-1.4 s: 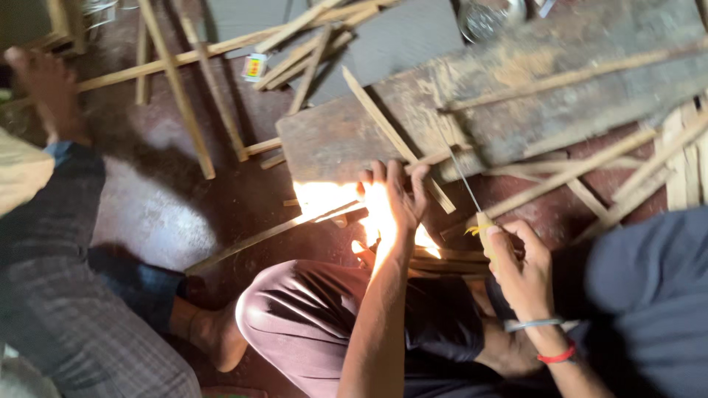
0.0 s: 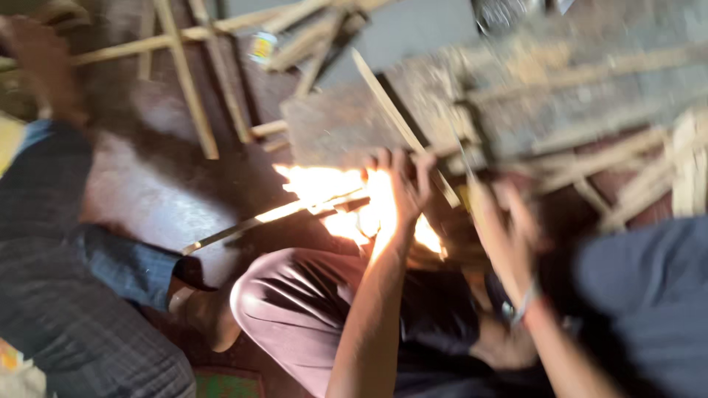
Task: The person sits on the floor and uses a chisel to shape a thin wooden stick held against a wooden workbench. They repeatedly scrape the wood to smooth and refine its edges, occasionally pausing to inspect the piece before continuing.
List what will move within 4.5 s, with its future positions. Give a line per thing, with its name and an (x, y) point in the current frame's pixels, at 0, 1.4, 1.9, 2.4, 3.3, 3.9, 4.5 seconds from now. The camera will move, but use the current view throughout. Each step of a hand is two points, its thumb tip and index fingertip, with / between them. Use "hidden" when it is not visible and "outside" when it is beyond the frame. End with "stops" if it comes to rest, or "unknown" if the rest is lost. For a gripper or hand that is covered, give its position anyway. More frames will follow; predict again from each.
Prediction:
small hand saw with wooden handle: (469, 171) (448, 141) (459, 196) (434, 150) (465, 190) (445, 159) (472, 208)
long thin wooden stick with reddish end: (321, 199) (323, 210) (311, 207) (313, 216) (324, 214) stops
left hand: (417, 163)/(406, 157) (416, 169)/(402, 168) (408, 159)/(393, 154) (408, 160)/(394, 164) (408, 165)/(397, 165) (413, 175)/(400, 180) (408, 161)/(394, 154)
right hand: (473, 189)/(474, 199) (463, 182)/(464, 196) (462, 191)/(457, 186) (453, 176)/(454, 182) (475, 200)/(475, 204) (464, 198)/(466, 207) (482, 193)/(479, 200)

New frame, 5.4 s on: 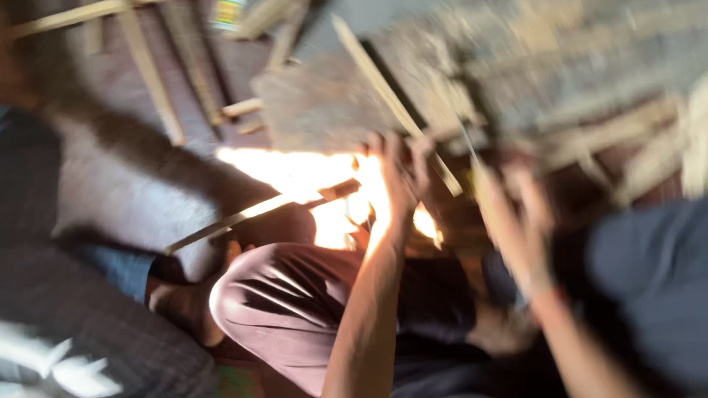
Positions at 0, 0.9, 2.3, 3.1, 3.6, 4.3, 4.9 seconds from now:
small hand saw with wooden handle: (472, 155) (470, 145) (480, 142) (478, 140) (478, 138) (497, 181) (503, 203)
long thin wooden stick with reddish end: (315, 190) (323, 202) (342, 192) (339, 190) (342, 190) (344, 181) (338, 194)
left hand: (419, 146)/(405, 145) (423, 145)/(410, 155) (437, 160)/(417, 158) (450, 157)/(418, 157) (449, 152)/(419, 154) (444, 145)/(427, 142) (440, 145)/(426, 134)
right hand: (481, 181)/(479, 183) (495, 187)/(495, 190) (494, 174)/(496, 185) (490, 167)/(493, 175) (494, 169)/(498, 175) (499, 177)/(496, 182) (512, 192)/(510, 188)

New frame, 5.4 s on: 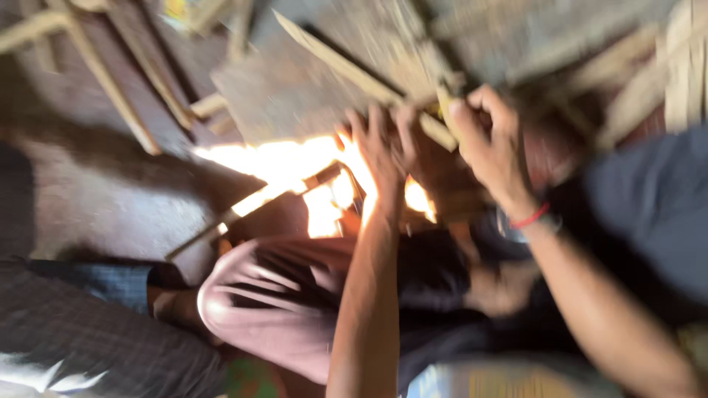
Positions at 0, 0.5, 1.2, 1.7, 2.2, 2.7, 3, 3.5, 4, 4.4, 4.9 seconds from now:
small hand saw with wooden handle: (441, 88) (466, 123) (454, 81) (484, 154) (471, 115) (468, 94) (470, 96) (483, 149) (475, 116) (460, 86) (477, 130)
long thin wooden stick with reddish end: (310, 177) (316, 162) (329, 157) (325, 161) (328, 151) (324, 134) (328, 133) (325, 150) (321, 148) (316, 139) (316, 159)
left hand: (409, 123)/(394, 116) (411, 109)/(398, 109) (412, 105)/(400, 107) (416, 110)/(397, 106) (419, 107)/(396, 113) (412, 92)/(387, 96) (399, 87)/(379, 98) (403, 102)/(381, 97) (359, 76)/(324, 48) (356, 73)/(315, 44) (369, 86)/(349, 84)
right hand: (469, 132)/(472, 141) (476, 133)/(474, 140) (472, 112)/(474, 121) (499, 171)/(500, 180) (488, 142)/(490, 154) (478, 111)/(475, 118) (487, 131)/(488, 146) (499, 172)/(498, 177) (494, 149)/(494, 158) (465, 76)/(466, 91) (492, 149)/(490, 157)

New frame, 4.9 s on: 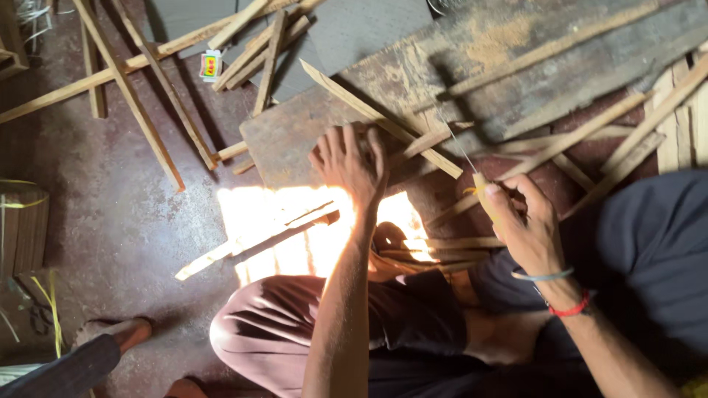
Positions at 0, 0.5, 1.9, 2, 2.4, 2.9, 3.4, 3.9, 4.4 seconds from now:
small hand saw with wooden handle: (476, 172) (478, 204) (467, 180) (469, 180) (476, 184) (480, 179) (476, 149) (481, 169) (481, 169)
short pointed wooden slat: (381, 118) (396, 121) (402, 100) stops
left hand: (373, 133)/(354, 131) (456, 193)/(408, 150) (406, 162)/(400, 155) (403, 159)/(400, 154) (408, 158)/(408, 150) (410, 154)/(404, 154) (411, 152)/(404, 155) (404, 144)/(388, 144) (352, 122)/(320, 105)
right hand: (491, 191)/(490, 198) (492, 223)/(492, 231) (478, 198)/(478, 205) (480, 197)/(480, 204) (486, 207)/(486, 210) (491, 201)/(491, 205) (490, 171)/(492, 179) (492, 186)/(493, 190) (494, 190)/(493, 192)

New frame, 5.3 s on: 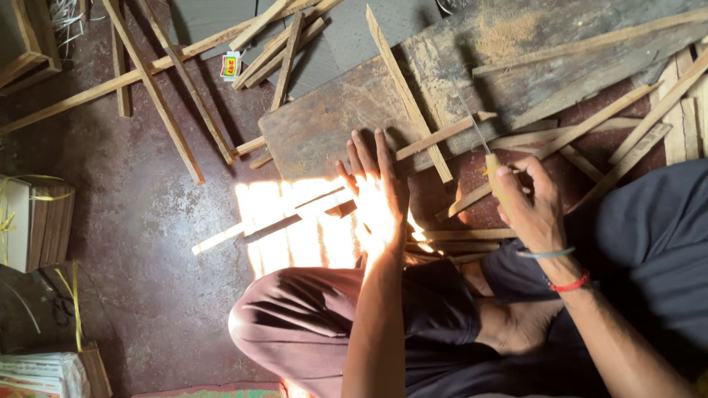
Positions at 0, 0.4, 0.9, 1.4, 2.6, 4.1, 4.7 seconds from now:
small hand saw with wooden handle: (489, 153) (481, 118) (490, 145) (478, 115) (513, 173) (477, 84) (536, 119)
long thin wooden stick with reddish end: (344, 182) (346, 180) (344, 169) (337, 157) (353, 175) (340, 179) (329, 178)
left hand: (393, 173)/(373, 127) (399, 171)/(380, 133) (408, 157)/(378, 116) (405, 156)/(378, 124) (403, 153)/(384, 120) (394, 176)/(381, 134) (376, 148)/(380, 143)
right hand: (501, 175)/(502, 182) (499, 148)/(497, 156) (489, 136)/(486, 133) (491, 139)/(489, 146) (504, 137)/(502, 152) (476, 121)/(497, 63) (517, 151)/(545, 110)

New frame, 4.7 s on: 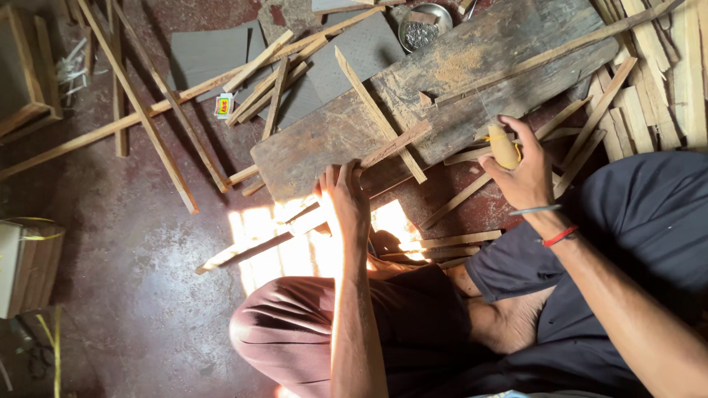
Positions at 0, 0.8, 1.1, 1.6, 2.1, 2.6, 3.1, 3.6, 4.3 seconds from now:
small hand saw with wooden handle: (494, 129) (479, 30) (592, 35) (487, 178) (443, 207) (434, 208) (445, 201) stops
long thin wooden stick with reddish end: (314, 198) (304, 194) (307, 201) (260, 171) (148, 204) (156, 189) (205, 190) (217, 186) (246, 188)
long rough wooden strip: (562, 51) (589, 25) (595, 7) stops
short flat wooden slat: (600, 112) (600, 112) (600, 112) (600, 112) (600, 112) (600, 112) (610, 79) (607, 83) (632, 135)
left hand: (356, 167)/(360, 162) (357, 168)/(358, 158) (362, 172)/(359, 159) (273, 168)/(260, 157) (167, 217)/(132, 204) (170, 198)/(140, 189) (218, 184)/(203, 174) (228, 177)/(211, 167) (249, 183)/(232, 178)
right hand: (484, 160)/(502, 121) (482, 52)/(500, 12) (547, 76)/(578, 46) (508, 203)/(505, 169) (469, 224)/(446, 191) (454, 232)/(436, 199) (540, 146)/(563, 122) (572, 109)/(607, 81) (548, 187)/(526, 131)

